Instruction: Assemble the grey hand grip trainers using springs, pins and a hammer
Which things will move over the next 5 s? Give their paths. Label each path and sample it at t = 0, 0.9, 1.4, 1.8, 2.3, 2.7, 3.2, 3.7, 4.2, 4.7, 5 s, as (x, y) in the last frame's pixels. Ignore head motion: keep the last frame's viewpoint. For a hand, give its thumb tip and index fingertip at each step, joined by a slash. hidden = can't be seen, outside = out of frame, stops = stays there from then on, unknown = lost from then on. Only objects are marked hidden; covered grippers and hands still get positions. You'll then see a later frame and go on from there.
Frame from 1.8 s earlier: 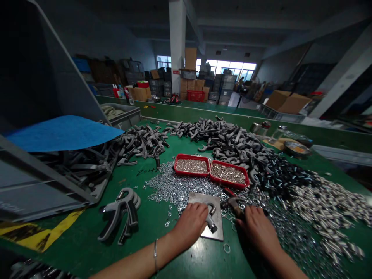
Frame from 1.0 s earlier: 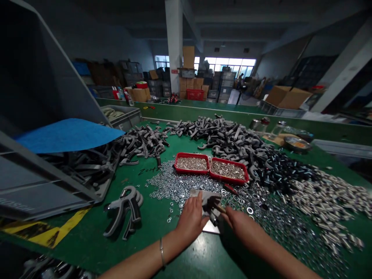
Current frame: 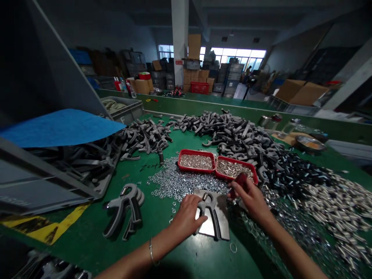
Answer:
wooden-handled hammer: (247, 215) (247, 215) (247, 215) (247, 215) (247, 215) (247, 215) (247, 215) (247, 215) (247, 215) (256, 216) (252, 212)
red-handled screwdriver: (238, 183) (212, 182) (228, 181) hidden hidden hidden hidden (227, 188) stops
left hand: (203, 217)/(204, 203) (203, 216)/(203, 203) (202, 209)/(202, 195) (192, 160)/(191, 157) (191, 158)/(192, 159) (206, 201)/(204, 203) (207, 205)/(206, 205) (207, 205)/(206, 207) (195, 175)/(198, 175) unknown
right hand: (233, 184)/(232, 186) (211, 183)/(211, 188) (226, 186)/(232, 188) (209, 166)/(211, 169) (205, 164)/(207, 161) (202, 161)/(203, 157) (217, 189)/(219, 192) (212, 204)/(211, 208) (210, 209)/(205, 209) (261, 228)/(266, 228) (251, 222)/(248, 219)

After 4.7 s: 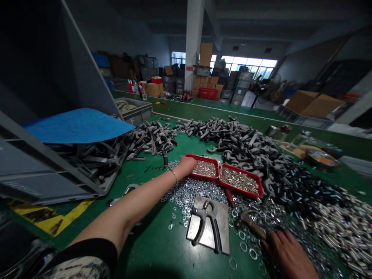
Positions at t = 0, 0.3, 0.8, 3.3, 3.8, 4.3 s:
wooden-handled hammer: (262, 233) (258, 229) (235, 221) hidden hidden hidden
grey hand grip trainer: (207, 220) (207, 220) (207, 220) (153, 211) (121, 206) (113, 209)
stack of grey hand grip trainers: (127, 194) (127, 194) (127, 194) (127, 194) (127, 194) (70, 235)
right hand: (266, 246)/(271, 247) (255, 238)/(252, 234) (229, 226)/(226, 239) unknown

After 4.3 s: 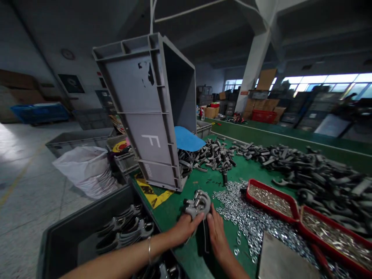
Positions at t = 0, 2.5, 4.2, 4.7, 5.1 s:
short grey grip handle: (225, 177) (225, 177) (229, 233) (256, 261) outside
right hand: (213, 215)/(211, 202) (203, 254)/(197, 256) outside outside outside

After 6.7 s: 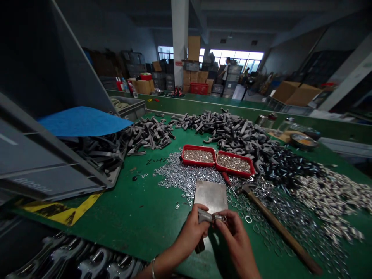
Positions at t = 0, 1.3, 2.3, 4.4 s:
short grey grip handle: (205, 218) (213, 210) (221, 197) (212, 216)
silver coil spring: (219, 218) (211, 202) (218, 187) (210, 209)
left hand: (211, 225)/(208, 214) (220, 208)/(215, 200) (230, 187)/(229, 195) (217, 212)/(218, 216)
right hand: (219, 220)/(220, 217) (228, 216)/(224, 216) (281, 183)/(276, 182) (222, 222)/(218, 240)

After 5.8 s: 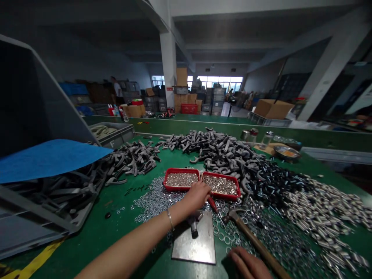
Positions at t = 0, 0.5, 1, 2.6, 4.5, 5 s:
wooden-handled hammer: (253, 239) (247, 232) (242, 256) (214, 224) hidden hidden
hooked grey grip handle: hidden hidden hidden hidden (161, 163) (137, 217)
left hand: (208, 196)/(209, 194) (211, 186)/(210, 181) (215, 186)/(214, 180) (196, 238)/(192, 203) (160, 164)/(164, 162) (143, 211)/(147, 206)
right hand: (232, 256)/(227, 258) (249, 237)/(249, 237) (247, 263)/(245, 257) (215, 227)/(215, 235) unknown

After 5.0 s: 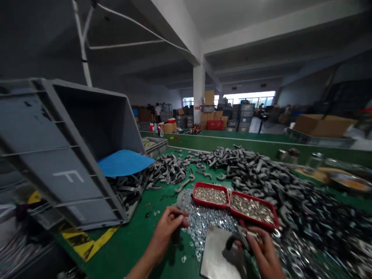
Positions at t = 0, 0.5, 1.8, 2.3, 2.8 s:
hooked grey grip handle: (177, 222) outside outside hidden hidden
left hand: (182, 218)/(184, 214) outside outside (243, 221)/(238, 218) (242, 207)/(241, 205)

